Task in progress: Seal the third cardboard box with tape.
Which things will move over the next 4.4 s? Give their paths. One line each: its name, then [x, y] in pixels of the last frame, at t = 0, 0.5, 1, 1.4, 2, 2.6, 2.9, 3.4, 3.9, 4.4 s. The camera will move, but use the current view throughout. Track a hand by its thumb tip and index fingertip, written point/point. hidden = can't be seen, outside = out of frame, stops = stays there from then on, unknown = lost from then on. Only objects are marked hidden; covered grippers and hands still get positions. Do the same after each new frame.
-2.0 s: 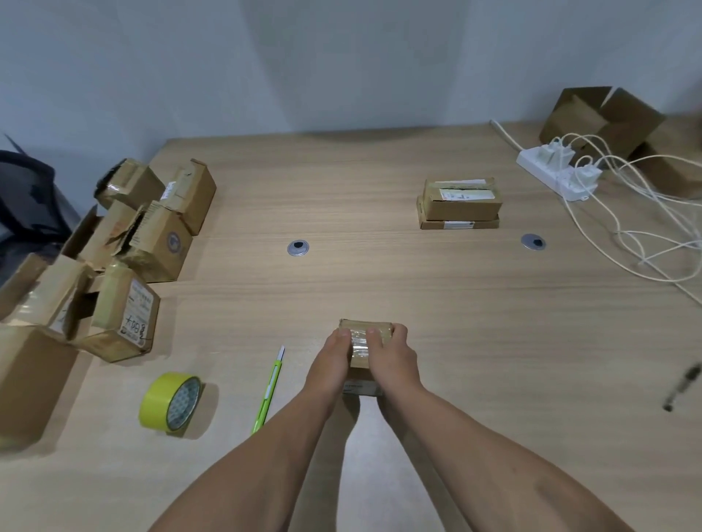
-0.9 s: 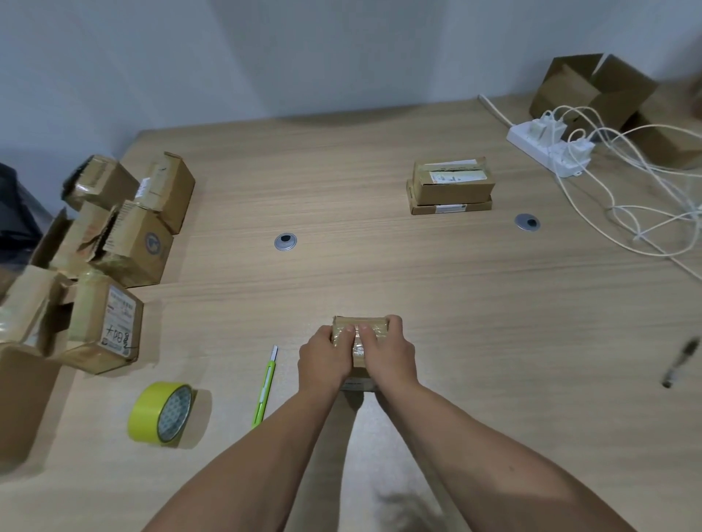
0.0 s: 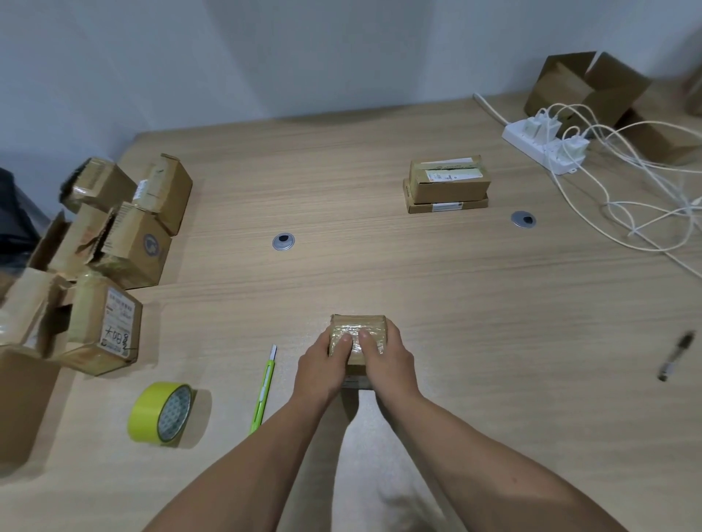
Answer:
small taped cardboard box: [358, 347] [358, 348] [357, 349] [353, 346] [351, 365] stops
left hand: [345, 335]/[352, 328] [338, 334]/[355, 332] [333, 335]/[354, 334] [318, 339]/[336, 335] [328, 346]/[334, 358] [325, 351]/[336, 358] [327, 343]/[329, 370] [330, 339]/[327, 359] [313, 345]/[326, 366] [328, 357]/[332, 353]
right hand: [362, 333]/[371, 321] [371, 329]/[367, 323] [379, 324]/[374, 317] [389, 327]/[391, 330] [351, 339]/[377, 339] [369, 341]/[378, 348] [364, 336]/[381, 344] [363, 335]/[380, 341] [382, 334]/[376, 346] [366, 351]/[372, 340]

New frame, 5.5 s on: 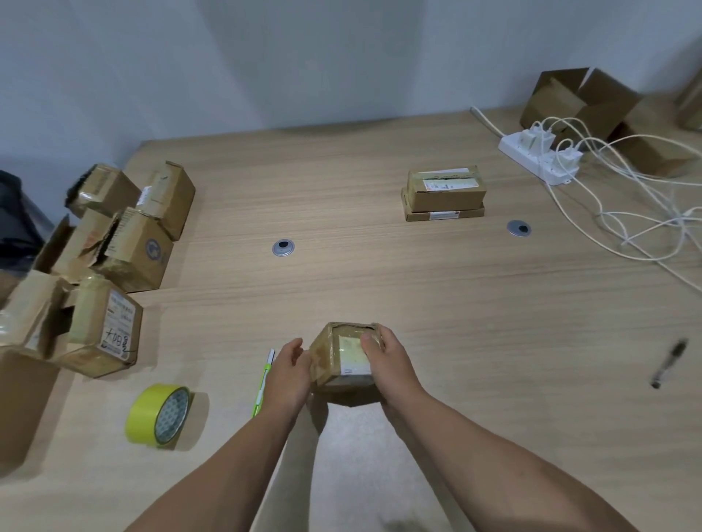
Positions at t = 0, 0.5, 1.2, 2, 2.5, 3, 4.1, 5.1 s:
left hand: [305, 349]/[301, 337] [328, 343]/[309, 327] [309, 338]/[319, 333] [314, 352]/[311, 325] [321, 366]/[338, 337] [313, 334]/[314, 352] [327, 349]/[322, 342] [308, 362]/[308, 350]
right hand: [360, 329]/[361, 325] [343, 338]/[353, 329] [365, 330]/[354, 336] [365, 350]/[345, 344] [357, 349]/[350, 333] [353, 328]/[364, 342] [357, 340]/[355, 346] [359, 352]/[367, 349]

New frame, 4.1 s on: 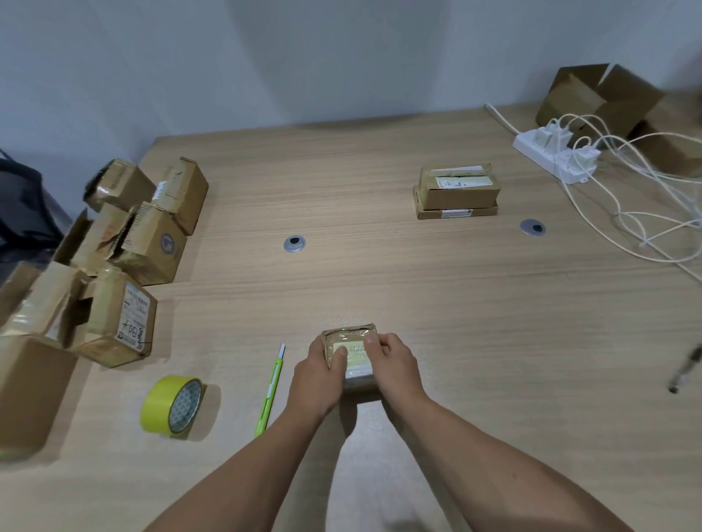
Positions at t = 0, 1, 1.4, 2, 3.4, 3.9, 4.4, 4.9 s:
small taped cardboard box: [353, 359] [354, 357] [351, 360] [352, 360] [353, 363] [352, 380] [351, 389] [388, 369]
left hand: [338, 345]/[332, 338] [319, 358]/[319, 346] [342, 349]/[332, 351] [325, 353]/[338, 352] [334, 357]/[334, 360] [321, 378]/[335, 384] [312, 384]/[332, 395] [350, 354]/[366, 369]
right hand: [367, 337]/[365, 342] [370, 349]/[377, 346] [350, 346]/[368, 343] [368, 346]/[368, 343] [369, 346]/[366, 354] [374, 365]/[369, 369] [389, 366]/[382, 376] [425, 354]/[419, 354]

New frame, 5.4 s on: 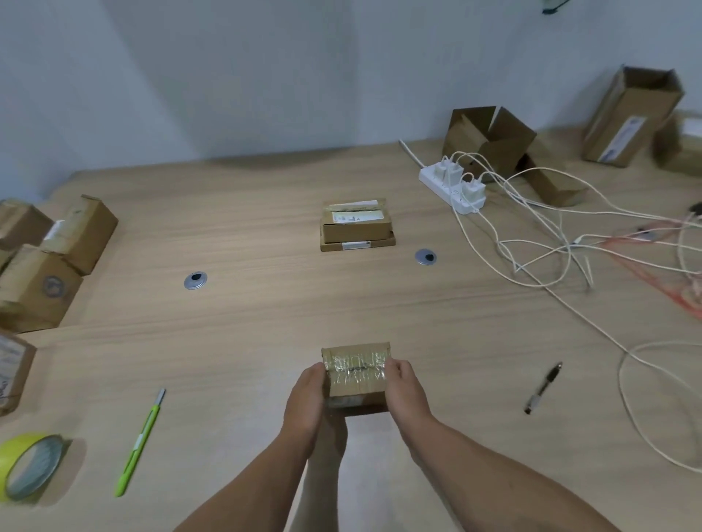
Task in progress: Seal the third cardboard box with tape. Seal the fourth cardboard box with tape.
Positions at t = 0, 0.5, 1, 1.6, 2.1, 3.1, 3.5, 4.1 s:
small taped cardboard box: [356, 375] [355, 314] [357, 210] [354, 198] stops
left hand: [320, 361]/[336, 367] [326, 302]/[333, 311] [331, 195]/[341, 207] [333, 183]/[342, 197] [325, 186]/[323, 193] [185, 427]/[197, 424] outside outside
right hand: [390, 357]/[382, 365] [387, 295]/[381, 300] [393, 202]/[382, 207] [381, 192]/[378, 197] [384, 207]/[381, 216] [249, 382]/[256, 367] [97, 484]/[106, 510] [39, 471]/[49, 492]

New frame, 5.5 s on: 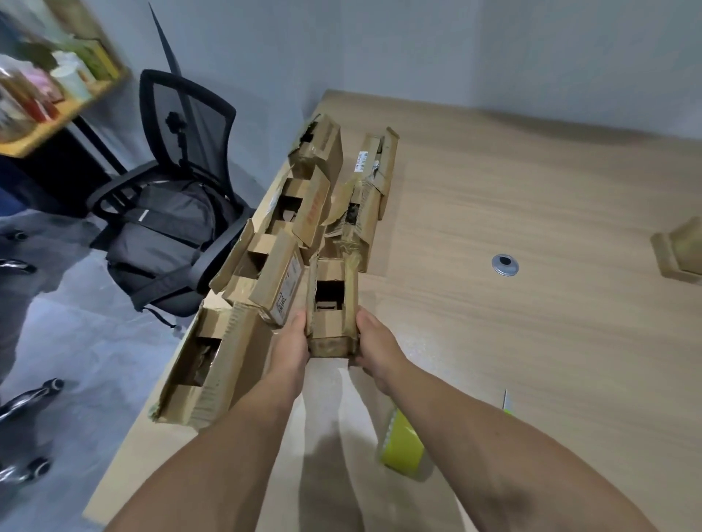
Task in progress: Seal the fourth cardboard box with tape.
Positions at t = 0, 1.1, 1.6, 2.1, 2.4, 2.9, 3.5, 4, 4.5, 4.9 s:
cardboard box with handwritten label: [332, 304] [610, 399] [615, 415] [614, 408] [610, 413] [608, 426] [605, 420] stops
yellow tape roll: [404, 444] [404, 444] [404, 444] [404, 444] [404, 444] [404, 444] [404, 444] [404, 444] [395, 429] [406, 438]
left hand: [306, 308]/[317, 309] [600, 407]/[629, 421] [594, 404]/[599, 415] [588, 333]/[611, 351] [572, 366]/[594, 391] [568, 405]/[569, 413] [520, 426]/[522, 435] [381, 388]/[382, 395] [390, 383]/[391, 391] [404, 393]/[404, 400]
right hand: [357, 313]/[335, 311] [645, 409]/[610, 418] [661, 433]/[638, 439] [671, 436]/[650, 440] [683, 408]/[651, 415] [688, 405]/[655, 417] [590, 484]/[598, 502] [457, 429]/[462, 446] [418, 397]/[421, 411] [426, 414]/[427, 413]

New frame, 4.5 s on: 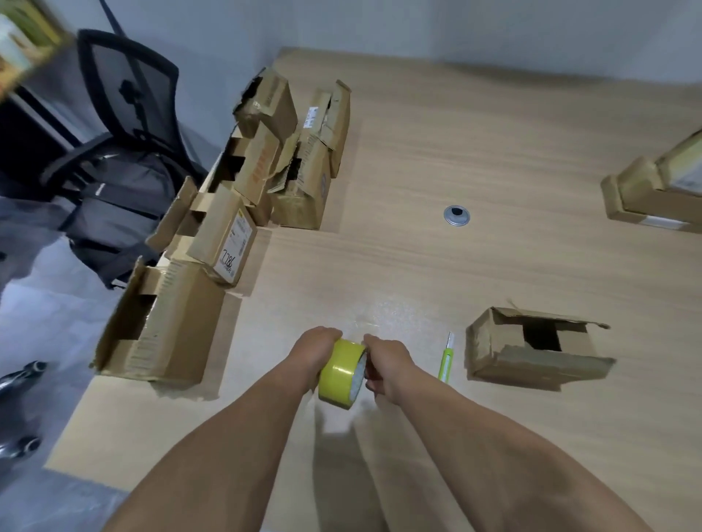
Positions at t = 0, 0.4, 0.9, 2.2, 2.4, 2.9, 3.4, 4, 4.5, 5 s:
cardboard box with handwritten label: [534, 348] [534, 348] [534, 348] [538, 364] [535, 366] [542, 375] [567, 383] stops
yellow tape roll: [343, 373] [351, 379] [370, 355] [497, 362] [504, 366] [546, 366] [542, 360] [542, 356] [544, 355] [548, 359]
left hand: [337, 331]/[340, 339] [349, 338]/[349, 345] [369, 313]/[376, 319] [510, 309]/[520, 325] [528, 314]/[535, 329] [584, 342]/[598, 356] [588, 346]/[571, 341] [600, 346]/[567, 339] [597, 343]/[569, 340] [590, 349]/[572, 341]
right hand: [365, 343]/[366, 354] [369, 356]/[368, 354] [393, 323]/[385, 316] [578, 357]/[564, 332] [576, 358]/[557, 349] [590, 359]/[591, 328] [639, 357]/[620, 341] [637, 322]/[613, 329] [604, 348]/[614, 327] [601, 333]/[599, 341]

